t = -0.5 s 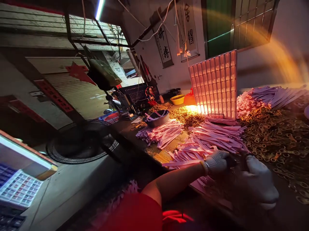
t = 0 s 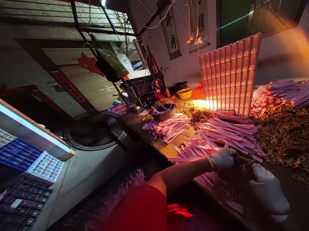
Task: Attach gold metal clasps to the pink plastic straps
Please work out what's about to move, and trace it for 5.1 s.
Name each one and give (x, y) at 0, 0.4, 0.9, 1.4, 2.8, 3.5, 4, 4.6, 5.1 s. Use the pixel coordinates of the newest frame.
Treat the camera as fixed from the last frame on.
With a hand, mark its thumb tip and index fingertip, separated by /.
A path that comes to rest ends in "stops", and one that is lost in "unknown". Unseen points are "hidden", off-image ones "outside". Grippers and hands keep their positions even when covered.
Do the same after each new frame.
pink plastic strap: (218, 142) (220, 140) (216, 138) (213, 146) hidden hidden hidden hidden hidden
gold metal clasp: (247, 163) (249, 161) (235, 154) (222, 158) hidden hidden hidden hidden hidden
gold metal clasp: hidden hidden hidden hidden (247, 157) (231, 150) (230, 153) (240, 157) (244, 156)
left hand: (244, 165)/(241, 166) (236, 166)/(238, 165) (229, 155)/(224, 161) (217, 155)/(217, 160) (224, 142)/(219, 149) (225, 142)/(218, 150) (228, 142)/(221, 148) (238, 143)/(232, 149) (232, 136)/(235, 139)
right hand: (253, 177)/(248, 168) (249, 174)/(248, 171) (248, 174)/(238, 164) (224, 168)/(226, 164) (248, 149)/(246, 147) (230, 151)/(230, 141) (229, 158)/(231, 158) (238, 160)/(233, 157) (247, 166)/(241, 156)

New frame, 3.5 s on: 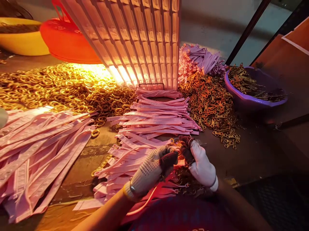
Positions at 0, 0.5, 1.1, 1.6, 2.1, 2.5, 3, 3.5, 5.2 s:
pink plastic strap: hidden hidden hidden (156, 124) (159, 185) (158, 186) (152, 193) (150, 194) (166, 151)
gold metal clasp: (181, 145) (180, 147) (187, 143) (188, 138) (175, 142) (176, 144) (179, 146) (176, 152) (196, 152)
left hand: (178, 151)/(172, 164) (182, 150)/(174, 158) (187, 136)/(182, 144) (176, 126)/(178, 126) (181, 145)/(171, 156) (179, 153)/(176, 159) (178, 152)/(178, 157) (174, 157)/(173, 162) (180, 136)/(182, 136)
right hand: (184, 154)/(180, 140) (183, 156)/(183, 154) (189, 151)/(184, 149) (197, 151)/(189, 143) (183, 144)/(182, 151) (182, 148)/(182, 153) (189, 154)/(183, 150) (184, 158)/(180, 154) (213, 128)/(209, 129)

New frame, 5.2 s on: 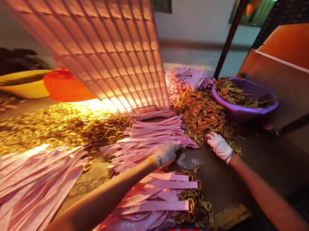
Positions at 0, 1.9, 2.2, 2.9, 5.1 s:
pink plastic strap: hidden hidden (159, 148) (146, 163) hidden
gold metal clasp: (208, 137) (179, 163) (186, 158) (176, 156) hidden
left hand: (176, 156)/(179, 156) (175, 163)/(171, 177) (179, 154)/(176, 158) (166, 155)/(162, 168) (140, 163)/(145, 166)
right hand: (211, 141)/(207, 142) (178, 175)/(179, 176) (184, 164)/(180, 166) (186, 170)/(174, 159) (214, 155)/(211, 152)

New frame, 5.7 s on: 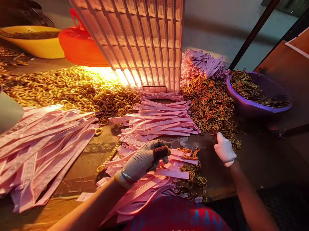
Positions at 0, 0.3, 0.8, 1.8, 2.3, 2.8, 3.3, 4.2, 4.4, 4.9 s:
pink plastic strap: hidden hidden hidden hidden (162, 121) (142, 128) (159, 188) (156, 186) (153, 146) hidden
gold metal clasp: (216, 135) (181, 143) (180, 147) (182, 145) (187, 145) (183, 137) (180, 143) (176, 148) (182, 148) (192, 150)
left hand: (171, 147)/(169, 149) (177, 154)/(180, 137) (177, 150)/(174, 158) (182, 143)/(176, 152) (174, 119)/(173, 119) (172, 129)/(171, 135) (179, 148)/(174, 153) (173, 158)/(174, 161) (156, 156)/(156, 152) (165, 133)/(177, 143)
right hand: (217, 141)/(213, 136) (177, 154)/(172, 141) (181, 152)/(184, 136) (183, 155)/(183, 156) (193, 160)/(184, 151) (187, 151)/(180, 145) (184, 145)/(183, 151) (174, 163)/(176, 156) (175, 164)/(177, 157) (217, 141)/(216, 137)

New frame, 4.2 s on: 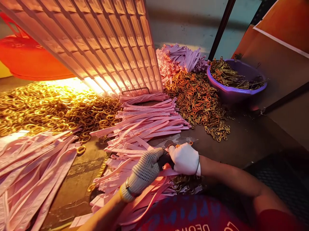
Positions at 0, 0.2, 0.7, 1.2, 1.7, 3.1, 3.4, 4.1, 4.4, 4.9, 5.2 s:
pink plastic strap: (154, 189) (145, 152) hidden hidden hidden hidden hidden hidden hidden hidden hidden
pink plastic strap: hidden hidden hidden hidden hidden hidden hidden hidden (138, 134) (152, 195) (156, 188)
gold metal clasp: (168, 148) (174, 146) (185, 146) (185, 146) (185, 146) hidden hidden hidden hidden hidden hidden
gold metal clasp: hidden hidden hidden (203, 127) (207, 130) (180, 151) (181, 151) (191, 138) (189, 136) (170, 148) (171, 150)
left hand: (167, 159)/(169, 160) (148, 161)/(148, 156) (153, 136)/(167, 143) (167, 153)/(166, 151) (168, 151)/(169, 149) (183, 158)/(184, 146) (180, 156)/(179, 147) unknown
right hand: (170, 163)/(171, 156) (170, 163)/(171, 156) (208, 131)/(207, 128) (207, 135)/(206, 130) (208, 134)/(207, 126) (180, 167)/(172, 155) (190, 162)/(185, 160) (194, 145)/(189, 143) (191, 148)/(184, 142) (173, 152)/(173, 155) (179, 161)/(173, 161)

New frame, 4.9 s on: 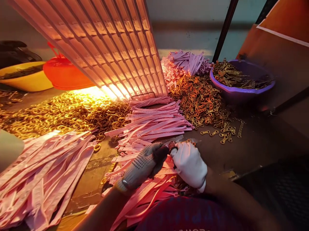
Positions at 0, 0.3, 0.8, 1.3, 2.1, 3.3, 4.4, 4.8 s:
pink plastic strap: (152, 189) (157, 183) (158, 192) (155, 192) (157, 154) hidden hidden hidden
pink plastic strap: hidden hidden hidden hidden hidden hidden (155, 124) (154, 188)
gold metal clasp: (171, 147) (173, 149) (174, 148) (177, 153) (185, 144) hidden hidden hidden
gold metal clasp: hidden hidden hidden hidden hidden (180, 155) (192, 141) (178, 141)
left hand: (169, 145)/(163, 161) (170, 154)/(165, 164) (175, 159)/(171, 165) (171, 161)/(171, 169) (145, 158)/(149, 155) (175, 152)/(179, 149) (171, 119)/(172, 122) (176, 142)/(171, 154)
right hand: (174, 151)/(175, 154) (180, 160)/(175, 159) (179, 154)/(176, 153) (179, 162)/(177, 158) (189, 157)/(189, 152) (185, 158)/(184, 162) (192, 153)/(186, 148) (188, 153)/(182, 150)

